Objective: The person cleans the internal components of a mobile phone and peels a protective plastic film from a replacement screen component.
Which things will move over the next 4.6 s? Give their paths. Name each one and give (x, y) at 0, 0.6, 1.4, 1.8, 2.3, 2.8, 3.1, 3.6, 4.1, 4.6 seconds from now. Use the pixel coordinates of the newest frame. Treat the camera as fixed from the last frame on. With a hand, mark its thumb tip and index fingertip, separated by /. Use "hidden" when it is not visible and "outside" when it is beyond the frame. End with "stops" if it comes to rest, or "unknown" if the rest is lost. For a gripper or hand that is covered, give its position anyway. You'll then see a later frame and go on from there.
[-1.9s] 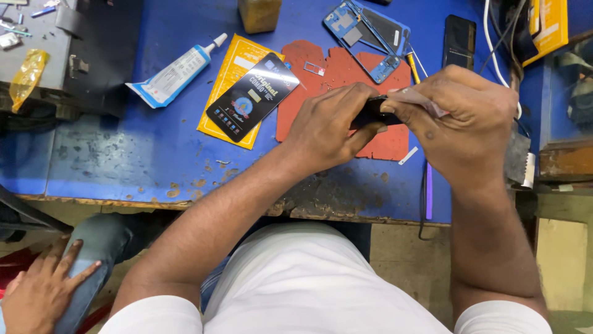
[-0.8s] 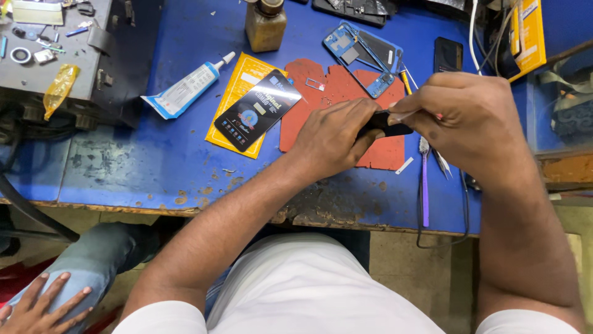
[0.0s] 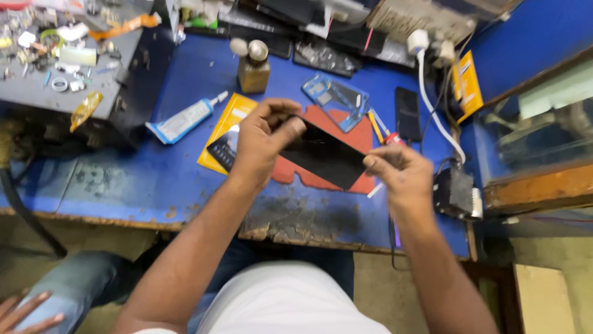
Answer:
black phone with cracked screen: (320, 153) (297, 245) (295, 249) (298, 248) (301, 249) (305, 247) stops
clear plastic film: hidden hidden (331, 255) (332, 254) (332, 253) (338, 254) (342, 255) (350, 265) hidden hidden
left hand: (297, 124)/(298, 111) (249, 212)/(278, 201) (254, 225)/(277, 219) (257, 225)/(279, 219) (264, 223)/(286, 216) (268, 224)/(290, 215) (270, 221)/(292, 214) (274, 223)/(294, 215) (279, 228)/(300, 220) (280, 229)/(302, 221)
right hand: (365, 160)/(369, 153) (343, 261)/(342, 257) (336, 261)/(338, 260) (337, 254)/(337, 255) (330, 252)/(332, 252) (323, 240)/(328, 242) (330, 240)/(327, 235) (328, 244)/(331, 244) (325, 240)/(329, 239) (324, 237)/(327, 237)

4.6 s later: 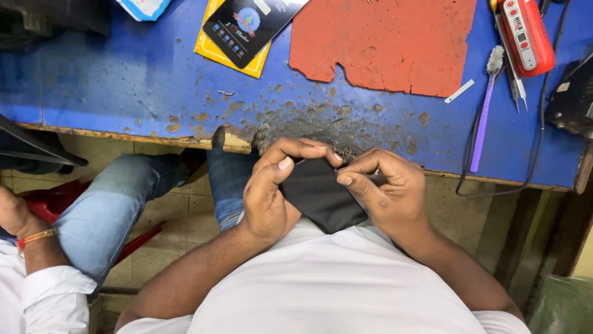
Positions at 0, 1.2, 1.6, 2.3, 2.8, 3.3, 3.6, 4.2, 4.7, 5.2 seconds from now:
black phone with cracked screen: (321, 193) (300, 144) (297, 142) (308, 128) (308, 128) (307, 125) (306, 124) (301, 121) (305, 128) (294, 122)
clear plastic film: hidden (364, 198) (368, 205) (360, 202) (357, 197) (361, 189) (359, 193) (362, 195) (355, 186) (353, 194)
left hand: (285, 165)/(316, 158) (240, 98)/(277, 89) (242, 87)/(284, 77) (247, 61)/(315, 48) (247, 56)/(317, 49) (240, 55)/(312, 47) (242, 58)/(312, 49) (229, 57)/(301, 43) (237, 69)/(308, 54) (218, 67)/(287, 49)
right hand: (342, 177)/(346, 177) (353, 194)/(345, 147) (359, 211)/(340, 156) (339, 195)/(321, 152) (344, 204)/(322, 161) (340, 184)/(329, 143) (330, 189)/(322, 141) (335, 186)/(325, 145) (361, 140)/(369, 148) (339, 170)/(336, 126)

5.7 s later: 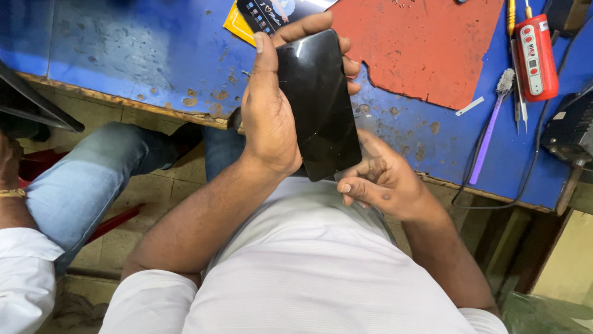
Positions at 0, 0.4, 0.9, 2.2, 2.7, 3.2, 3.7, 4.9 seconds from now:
black phone with cracked screen: (320, 105) (318, 100) (334, 119) (327, 108) (323, 111) (318, 106) (313, 103) (305, 95)
clear plastic film: (354, 177) (356, 172) (369, 162) (363, 162) (363, 163) (365, 163) (364, 162) (364, 154)
left hand: (253, 39)/(323, 30) (248, 36)/(317, 27) (279, 49)/(346, 45) (269, 30)/(340, 33) (263, 40)/(334, 40) (257, 34)/(328, 32) (243, 37)/(314, 29) (222, 44)/(295, 27)
right hand: (343, 183)/(338, 131) (354, 177)/(346, 134) (375, 127)/(382, 136) (344, 178)/(336, 175) (341, 187)/(338, 186) (347, 184)/(343, 182) (341, 175)/(339, 176) (372, 143)/(366, 151)

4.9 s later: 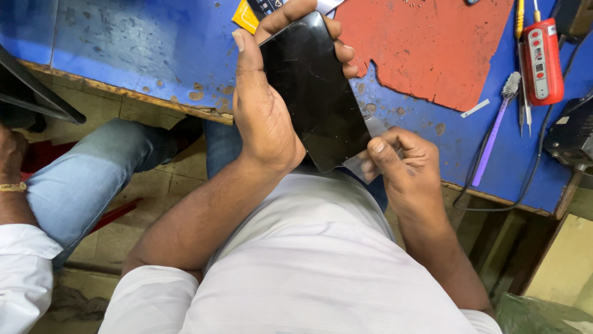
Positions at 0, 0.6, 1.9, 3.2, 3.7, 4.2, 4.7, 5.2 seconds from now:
black phone with cracked screen: (313, 92) (309, 95) (299, 89) (299, 84) (293, 71) (313, 89) (326, 112) (309, 77)
clear plastic film: (368, 153) (358, 159) (349, 166) (350, 153) (351, 150) (362, 164) (371, 136) (367, 130)
left hand: (232, 38)/(306, 23) (226, 44)/(301, 25) (200, 61)/(269, 27) (209, 46)/(277, 19) (186, 43)/(255, 15) (209, 52)/(279, 20) (241, 70)/(309, 49) (212, 38)/(285, 21)
right hand: (376, 142)/(369, 151) (368, 146)/(354, 135) (358, 150)/(360, 137) (333, 167)/(351, 101) (327, 188)/(339, 131) (381, 136)/(387, 141) (377, 115)/(381, 117) (342, 161)/(363, 97)

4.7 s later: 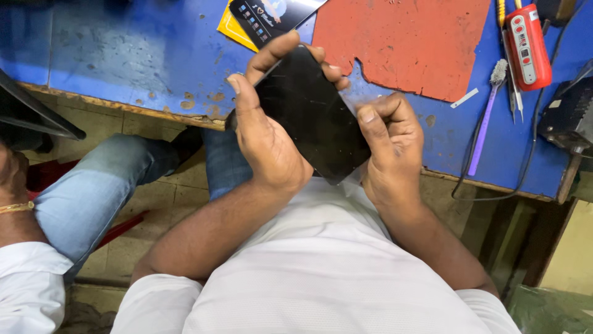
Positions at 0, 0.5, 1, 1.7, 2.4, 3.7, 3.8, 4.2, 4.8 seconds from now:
black phone with cracked screen: (311, 113) (292, 81) (283, 74) (295, 85) (317, 136) (310, 182) (312, 187) stops
clear plastic film: (361, 135) (358, 128) (352, 145) (348, 156) (363, 173) (353, 203) (352, 206) (349, 203) (350, 197)
left hand: (225, 79)/(290, 53) (193, 50)/(263, 28) (179, 56)/(244, 27) (189, 58)/(255, 27) (248, 83)/(313, 80) (261, 130)/(309, 141) (268, 134)/(313, 147) (280, 144)/(321, 160) (278, 140)/(321, 155)
right hand: (365, 113)/(370, 115) (334, 160)/(352, 96) (320, 181)/(339, 122) (368, 134)/(370, 140) (355, 136)/(360, 139) (336, 183)/(340, 181) (336, 181)/(340, 180) (342, 175)/(348, 177) (347, 173)/(350, 171)

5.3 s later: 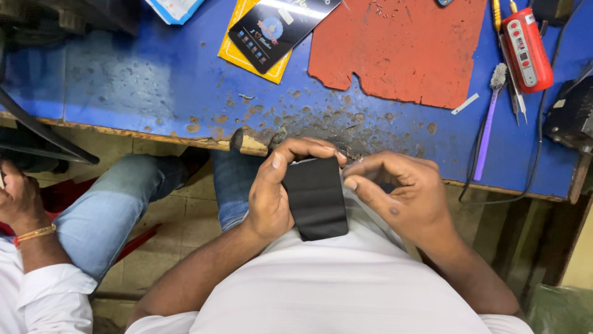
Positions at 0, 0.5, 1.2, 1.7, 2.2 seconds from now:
black phone with cracked screen: (315, 199) (314, 200) (320, 205) (319, 203) (297, 171)
clear plastic film: (367, 206) (362, 221) (360, 215) (370, 203) (394, 171)
left hand: (276, 154)/(325, 158) (277, 156)/(325, 163) (289, 168)/(331, 177) (286, 163)/(330, 172) (232, 126)/(277, 117)
right hand: (351, 184)/(351, 173) (344, 200)/(347, 195) (345, 191)/(352, 191) (360, 179)/(366, 178) (398, 156)/(400, 136)

